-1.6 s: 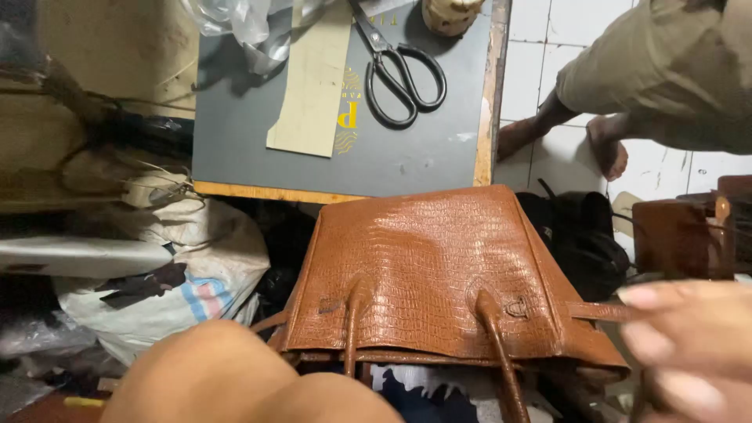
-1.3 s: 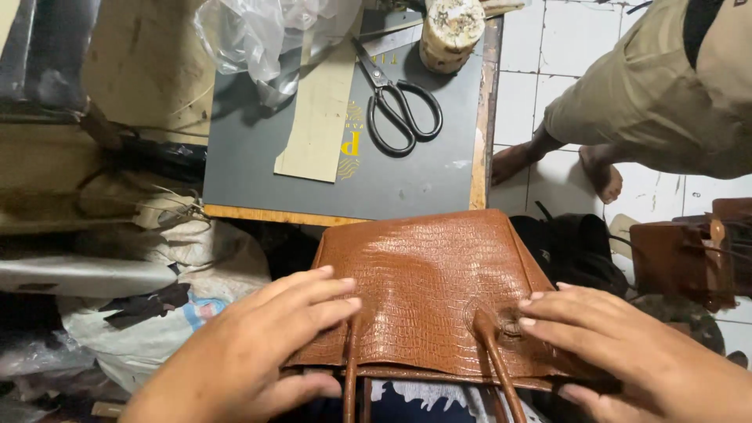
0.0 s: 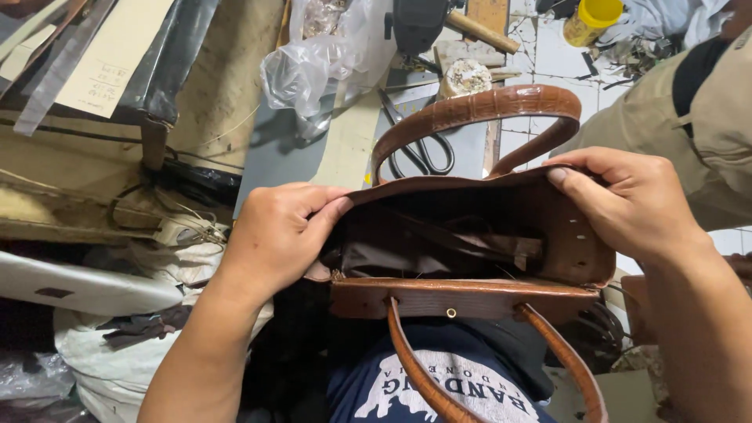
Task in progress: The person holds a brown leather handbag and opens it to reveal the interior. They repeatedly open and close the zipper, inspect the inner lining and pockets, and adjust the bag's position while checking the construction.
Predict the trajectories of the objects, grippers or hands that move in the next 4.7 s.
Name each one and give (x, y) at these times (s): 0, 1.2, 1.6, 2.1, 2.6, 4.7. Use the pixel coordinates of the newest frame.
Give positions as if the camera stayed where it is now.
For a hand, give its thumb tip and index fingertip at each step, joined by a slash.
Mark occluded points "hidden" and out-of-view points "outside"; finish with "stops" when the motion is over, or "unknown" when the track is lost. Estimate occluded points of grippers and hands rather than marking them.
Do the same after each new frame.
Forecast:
brown leather handbag: (452, 241) (462, 251) (452, 252) (445, 265) (441, 263) (436, 289)
left hand: (344, 203)/(355, 194) (341, 203)/(349, 189) (355, 226)/(341, 203) (380, 330)/(394, 223) (391, 322)/(383, 195) (364, 375)/(345, 365)
right hand: (558, 173)/(549, 169) (600, 179)/(574, 171) (582, 208)/(577, 190) (544, 279)/(536, 255) (449, 251)/(454, 257) (383, 282)/(376, 278)

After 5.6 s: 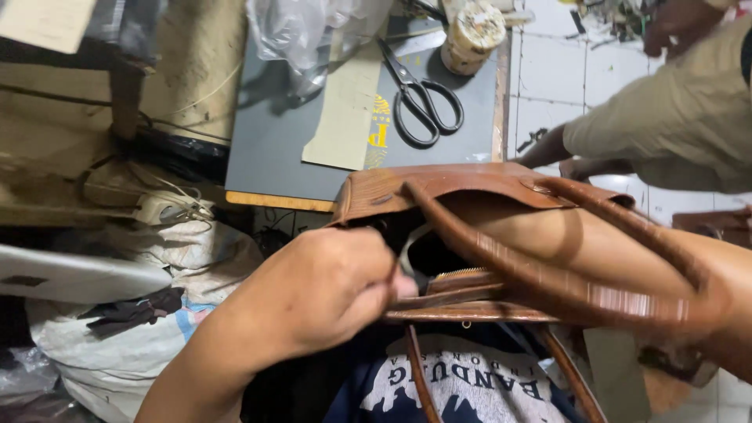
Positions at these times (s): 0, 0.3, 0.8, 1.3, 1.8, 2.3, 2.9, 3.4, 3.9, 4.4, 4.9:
brown leather handbag: (470, 241) (475, 255) (484, 244) (468, 236) (483, 223) (470, 218) (474, 224) (469, 224) (467, 225) (464, 215) (467, 216)
thin pale strip of tape backing: (407, 249) (423, 223) (452, 186) (519, 265) (502, 327) stops
left hand: (411, 291)/(376, 288) (412, 277)/(407, 195) (413, 233)/(398, 200) (367, 206)/(375, 215) (388, 215)/(383, 168) (378, 227)/(358, 196) (348, 192)/(338, 203) (343, 198)/(342, 188) (340, 200)/(338, 200) (337, 188)/(334, 187) (339, 185)/(337, 180)
right hand: (450, 219)/(412, 171) (478, 235)/(469, 204) (471, 205)/(463, 183) (549, 293)/(527, 279) (537, 217)/(531, 149) (536, 182)/(551, 165) (580, 187)/(559, 166) (585, 189)/(565, 159) (517, 198)/(530, 186) (534, 184)/(547, 173) (516, 167)/(517, 153)

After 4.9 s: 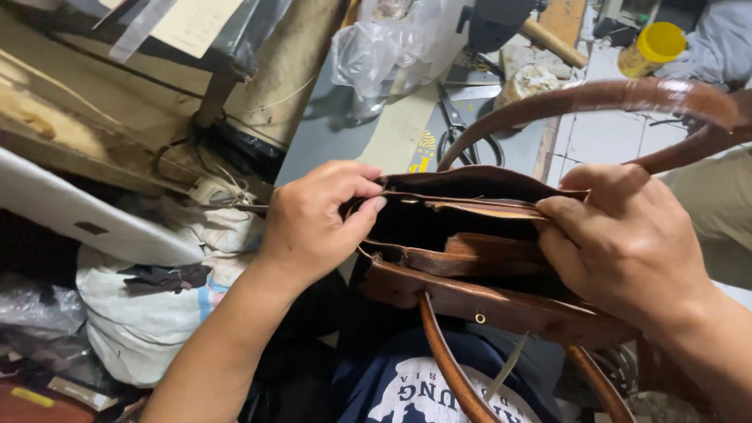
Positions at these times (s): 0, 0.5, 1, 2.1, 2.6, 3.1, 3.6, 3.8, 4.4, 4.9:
left hand: (378, 198)/(378, 192) (389, 186)/(383, 184) (386, 180)/(377, 180) (385, 177)/(378, 180) (385, 178)/(378, 181) (384, 177)/(378, 182) (387, 175)/(382, 181) (387, 177)/(382, 181) (385, 177)/(376, 182) (384, 172)/(368, 173)
right hand: (543, 215)/(546, 203) (537, 200)/(551, 197) (541, 192)/(549, 190) stops

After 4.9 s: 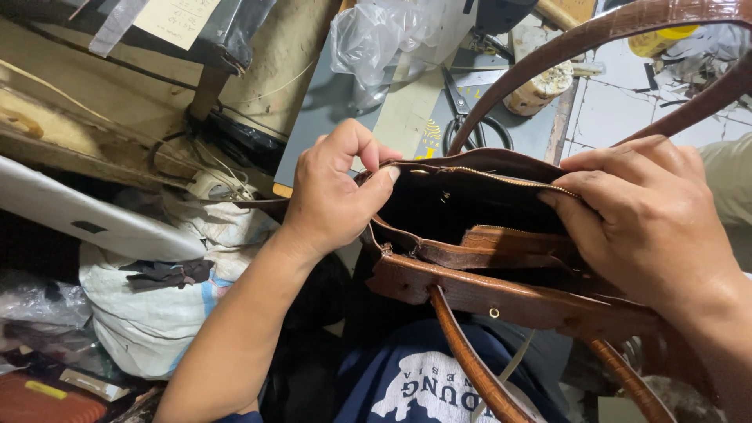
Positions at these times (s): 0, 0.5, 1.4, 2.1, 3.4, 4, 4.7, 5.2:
brown leather handbag: (496, 242) (497, 240) (497, 241) (500, 243) (540, 252) (529, 248) (522, 251) (514, 246)
left hand: (387, 170)/(369, 172) (392, 168)/(399, 154) (397, 173)/(395, 169) (381, 177)/(376, 177) (502, 193)/(520, 190) (505, 202)/(517, 202) (630, 231)/(636, 194) (600, 205)/(574, 203)
right hand: (551, 189)/(561, 190) (552, 188)/(561, 190) (552, 187)/(561, 192) (530, 185)/(542, 183) (728, 215)/(734, 199) (631, 231)/(624, 228) (650, 233)/(655, 229) (661, 233)/(655, 224)

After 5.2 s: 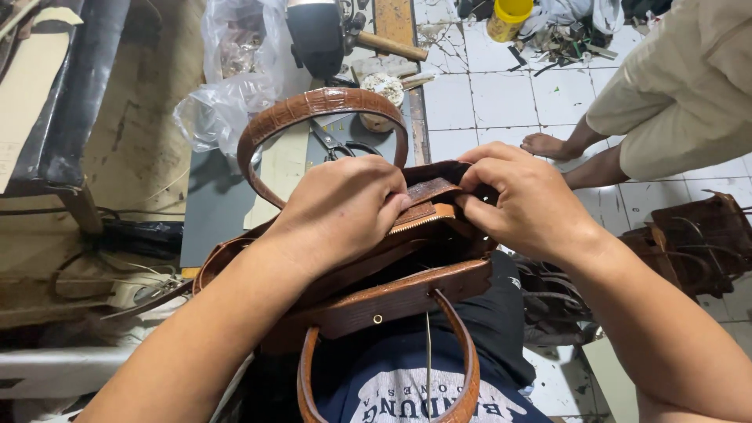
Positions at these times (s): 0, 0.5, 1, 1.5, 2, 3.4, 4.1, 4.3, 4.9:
left hand: (408, 196)/(395, 200) (335, 191)/(330, 197) (436, 195)/(429, 178) (445, 211)/(429, 193) (430, 209)/(421, 217) (424, 206)/(416, 218) (422, 203)/(418, 215) (420, 199)/(417, 209) (419, 197)/(413, 210)
right hand: (472, 200)/(466, 194) (469, 199)/(465, 194) (456, 197)/(462, 189) (467, 201)/(468, 197) (462, 202)/(461, 198) (459, 206)/(463, 198) (456, 200)/(462, 201) (453, 195)/(461, 198) (465, 205)/(464, 201)

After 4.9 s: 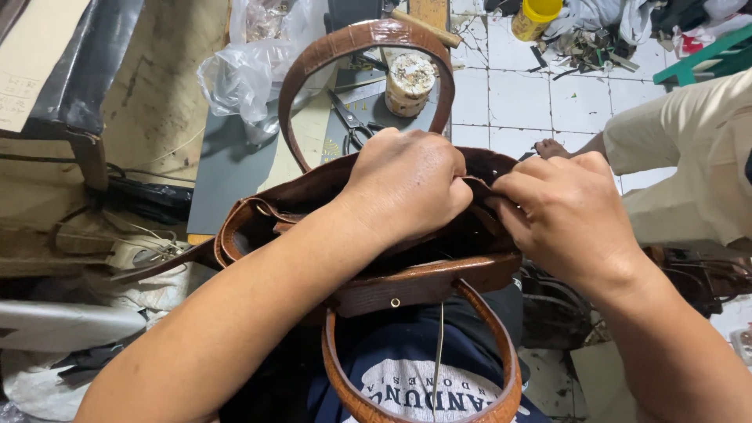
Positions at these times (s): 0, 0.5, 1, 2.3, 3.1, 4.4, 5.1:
brown leather handbag: (378, 233) (380, 236) (383, 232) (392, 229) (387, 234) (404, 226) (383, 231)
left hand: (455, 184)/(443, 197) (460, 169)/(463, 179) (476, 168)/(468, 171) (478, 155)/(470, 156) (483, 158)/(473, 158) (370, 189)/(378, 167) (252, 214)/(257, 200)
right hand: (497, 198)/(497, 193) (500, 179)/(510, 183) (505, 172)/(509, 181) (503, 161)/(510, 171) (502, 161)/(509, 175) (501, 157)/(500, 147) (499, 157)/(493, 127)

